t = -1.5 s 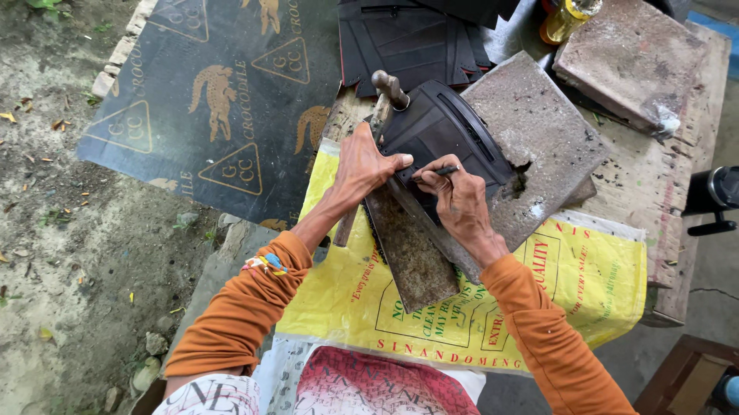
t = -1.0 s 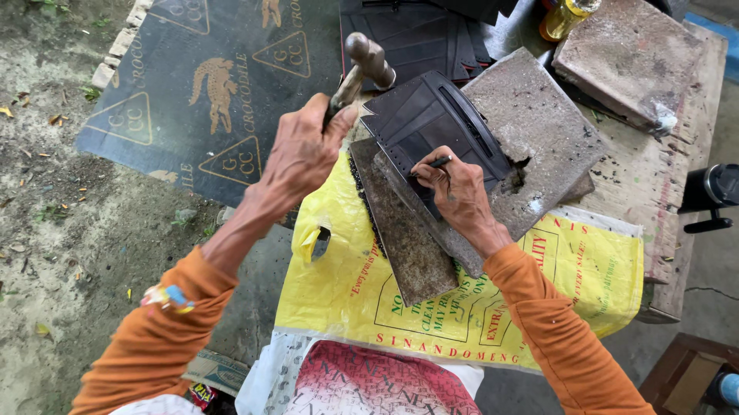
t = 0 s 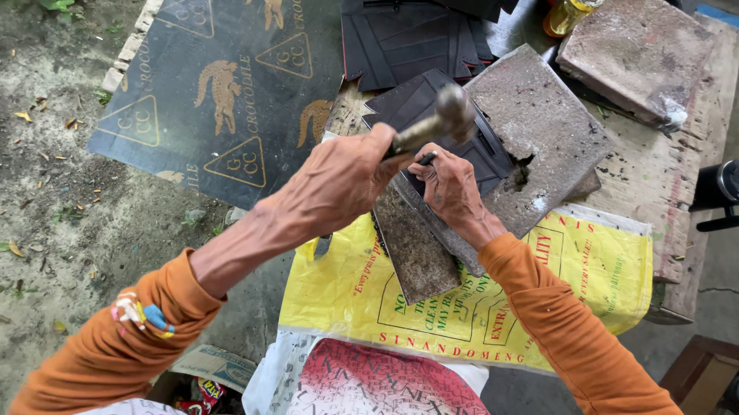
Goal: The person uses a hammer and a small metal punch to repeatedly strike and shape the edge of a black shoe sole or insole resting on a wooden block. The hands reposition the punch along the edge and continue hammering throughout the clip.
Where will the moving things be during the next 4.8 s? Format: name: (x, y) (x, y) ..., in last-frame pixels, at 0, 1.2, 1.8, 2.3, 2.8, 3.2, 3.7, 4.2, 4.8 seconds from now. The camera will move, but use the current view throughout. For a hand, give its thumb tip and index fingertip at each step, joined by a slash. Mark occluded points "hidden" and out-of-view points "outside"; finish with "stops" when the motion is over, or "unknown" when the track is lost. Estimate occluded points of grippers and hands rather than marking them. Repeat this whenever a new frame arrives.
ball-peen hammer with wooden handle: (406, 138) (384, 162) (364, 139) (391, 147) (412, 152) (412, 117) (383, 172) (380, 156) (372, 152)
small metal punch: (425, 160) (444, 160) (436, 165) (431, 166) (428, 169) (426, 167) (450, 162) (442, 169) (436, 171)
black leather panel with slot: (462, 148) (432, 119) (444, 127) (458, 138) (435, 113) (459, 137) (436, 123) (444, 129) (443, 128)
left hand: (407, 160)/(382, 158) (383, 176)/(359, 171) (370, 156)/(338, 163) (394, 167)/(361, 165) (407, 172)/(379, 166) (412, 150)/(406, 140) (379, 188)/(356, 185) (382, 171)/(356, 174) (376, 171)/(343, 174)
right hand: (415, 160)/(422, 160) (434, 158)/(433, 163) (426, 166)/(426, 171) (420, 168)/(424, 172) (420, 171)/(422, 168) (416, 169)/(425, 169) (441, 158)/(439, 167) (432, 170)/(431, 175) (429, 169)/(428, 174)

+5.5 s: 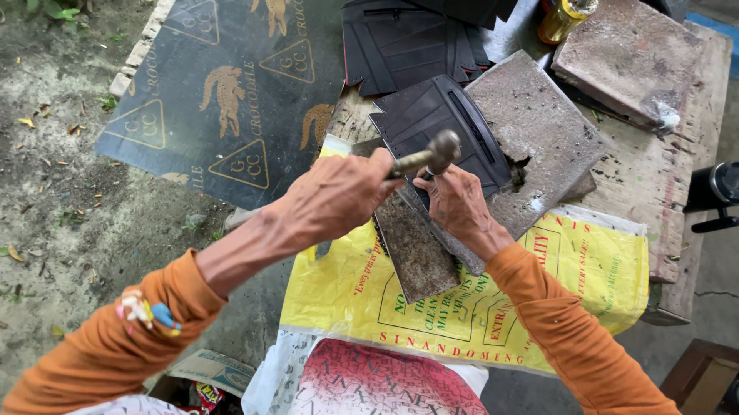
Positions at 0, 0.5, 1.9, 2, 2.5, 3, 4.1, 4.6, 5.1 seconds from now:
ball-peen hammer with wooden handle: (404, 165) (391, 165) (402, 132) (403, 131) (377, 122) (360, 156) (404, 173) (412, 175) (421, 168)
small metal punch: (423, 174) hidden (458, 164) (457, 177) (446, 183) (445, 178) (439, 179) (437, 183) (443, 177)
left hand: (399, 181)/(373, 177) (392, 183)/(367, 175) (421, 166)/(387, 141) (421, 167)/(387, 144) (396, 134)/(365, 140) (377, 172)/(341, 176) (409, 198)/(384, 185) (417, 199)/(391, 187) (425, 183)/(393, 176)
right hand: (416, 177)/(425, 175) (421, 178)/(425, 170) (463, 153)/(458, 161) (444, 177)/(442, 183) (436, 184)/(437, 186) (435, 180)/(437, 182) (435, 178)/(436, 180) (430, 181)/(431, 180) (430, 179)/(429, 173)

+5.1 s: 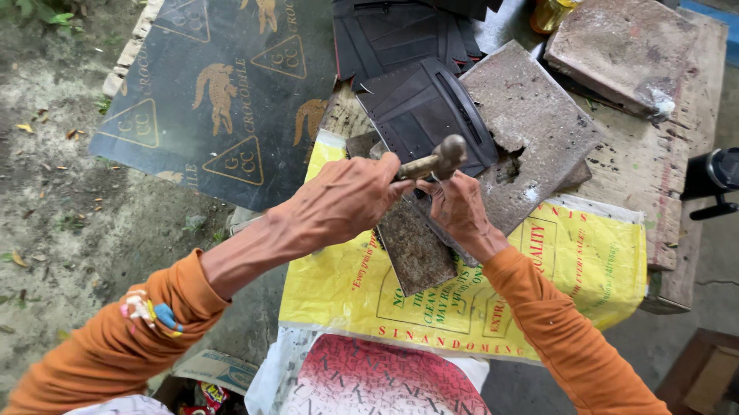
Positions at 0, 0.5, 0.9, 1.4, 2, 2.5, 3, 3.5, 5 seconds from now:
ball-peen hammer with wooden handle: (410, 169) (399, 169) (384, 166) (365, 150) (371, 175) (358, 151) (321, 165) (331, 169) (379, 169)
small metal punch: (435, 177) (440, 171) (444, 166) (435, 166) (443, 172) (430, 166) (430, 164) (425, 166) (437, 180)
left hand: (414, 184)/(383, 179) (395, 187)/(367, 182) (380, 182)/(361, 177) (371, 163)/(349, 173) (373, 190)/(350, 191) (360, 163)/(340, 178) (329, 174)/(299, 190) (338, 179)/(312, 191) (379, 182)/(357, 179)
right hand: (423, 179)/(422, 174) (426, 183)/(425, 175) (429, 165)/(433, 174) (423, 168)/(424, 173) (433, 169)/(431, 175) (421, 165)/(420, 171) (420, 163)/(420, 171) (414, 163)/(419, 172) (424, 181)/(426, 184)

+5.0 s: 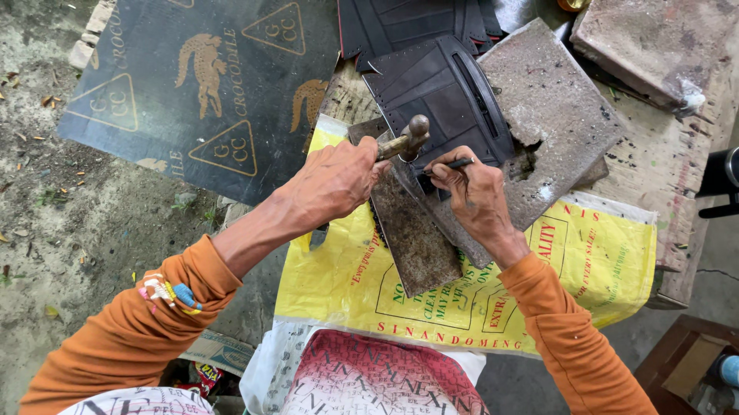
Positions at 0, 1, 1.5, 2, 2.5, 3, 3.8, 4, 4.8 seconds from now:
ball-peen hammer with wooden handle: (387, 150) (337, 117) (331, 149) (345, 150) (351, 223) (388, 259) (387, 254) (387, 251) (406, 131)
small metal punch: (450, 165) (448, 150) (443, 149) (444, 149) (444, 151) (442, 163) (447, 154) (443, 152) (431, 149)
left hand: (387, 166)/(362, 160) (349, 129)/(324, 147) (341, 162)/(311, 176) (355, 164)/(322, 176) (359, 233)/(341, 234) (391, 272)/(372, 268) (391, 267)/(372, 262) (392, 266)/(373, 262) (406, 166)/(380, 160)
right hand: (437, 165)/(438, 168) (433, 151)/(434, 158) (429, 146)/(432, 153) (427, 148)/(432, 154) (429, 154)/(428, 154) (425, 161)/(429, 161) (431, 152)/(432, 158) (428, 151)/(433, 156) (420, 153)/(428, 149)

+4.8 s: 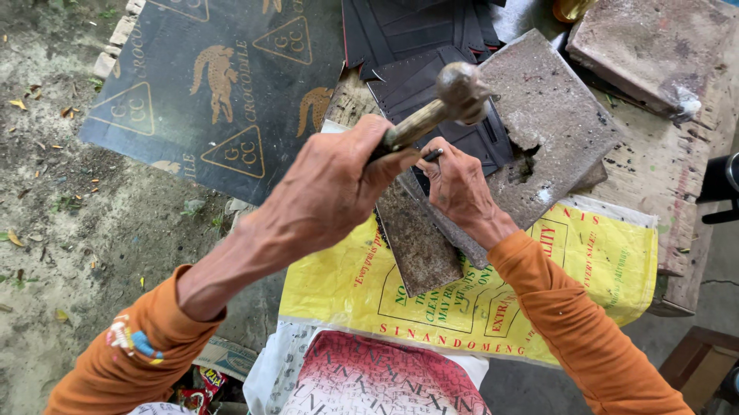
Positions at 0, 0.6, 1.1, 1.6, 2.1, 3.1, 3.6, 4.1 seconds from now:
ball-peen hammer with wooden handle: (404, 131) (395, 159) (399, 158) (385, 164) (381, 153) (367, 140) (388, 141) (404, 153)
small metal punch: (431, 156) (422, 161) (440, 159) (458, 157) (454, 172) (443, 160) (443, 159) hidden
left hand: (404, 162)/(381, 158) (402, 170)/(371, 165) (398, 176)/(371, 169) (382, 180)/(355, 176) (385, 167)/(357, 172) (375, 157)/(345, 163) (394, 160)/(365, 162) (409, 168)/(379, 165)
right hand: (420, 159)/(428, 155) (419, 164)/(418, 150) (426, 165)/(426, 154) (448, 154)/(446, 159) (439, 170)/(437, 172) (431, 162)/(435, 168) (430, 163)/(434, 164) (429, 170)/(432, 170)

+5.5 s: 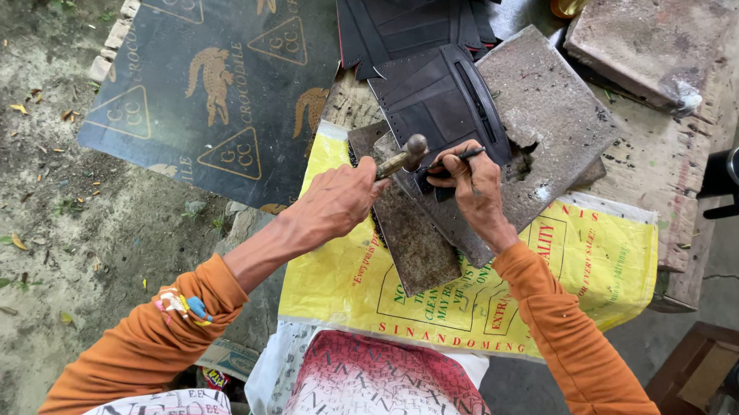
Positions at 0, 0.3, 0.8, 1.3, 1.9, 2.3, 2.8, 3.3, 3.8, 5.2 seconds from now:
ball-peen hammer with wooden handle: (386, 167) (385, 166) (369, 148) (397, 150) (415, 156) (405, 64) (320, 162) (259, 171) stops
small metal punch: (456, 158) (447, 166) (444, 163) (441, 163) (436, 163) (434, 163) (457, 153) (531, 144) (527, 214) (481, 174)
black leather panel with slot: (438, 112) (438, 112) (438, 112) (438, 112) (438, 112) (438, 112) (438, 112) (446, 125) (494, 142) (480, 135)
left hand: (386, 185)/(360, 182) (389, 179)/(365, 179) (376, 166)/(347, 172) (398, 169)/(365, 169) (414, 182)/(384, 174) (413, 125)/(394, 129) (328, 171)/(307, 174) (390, 164)/(391, 145) (441, 119)/(451, 104) (423, 133)/(439, 126)
right hand: (448, 153)/(444, 161) (438, 167)/(437, 172) (433, 166)/(433, 170) (432, 161)/(430, 165) (429, 167)/(430, 166) (427, 166)/(430, 165) (451, 144)/(451, 160) (521, 133)/(521, 135) (533, 204)/(517, 211) (476, 168)/(470, 167)

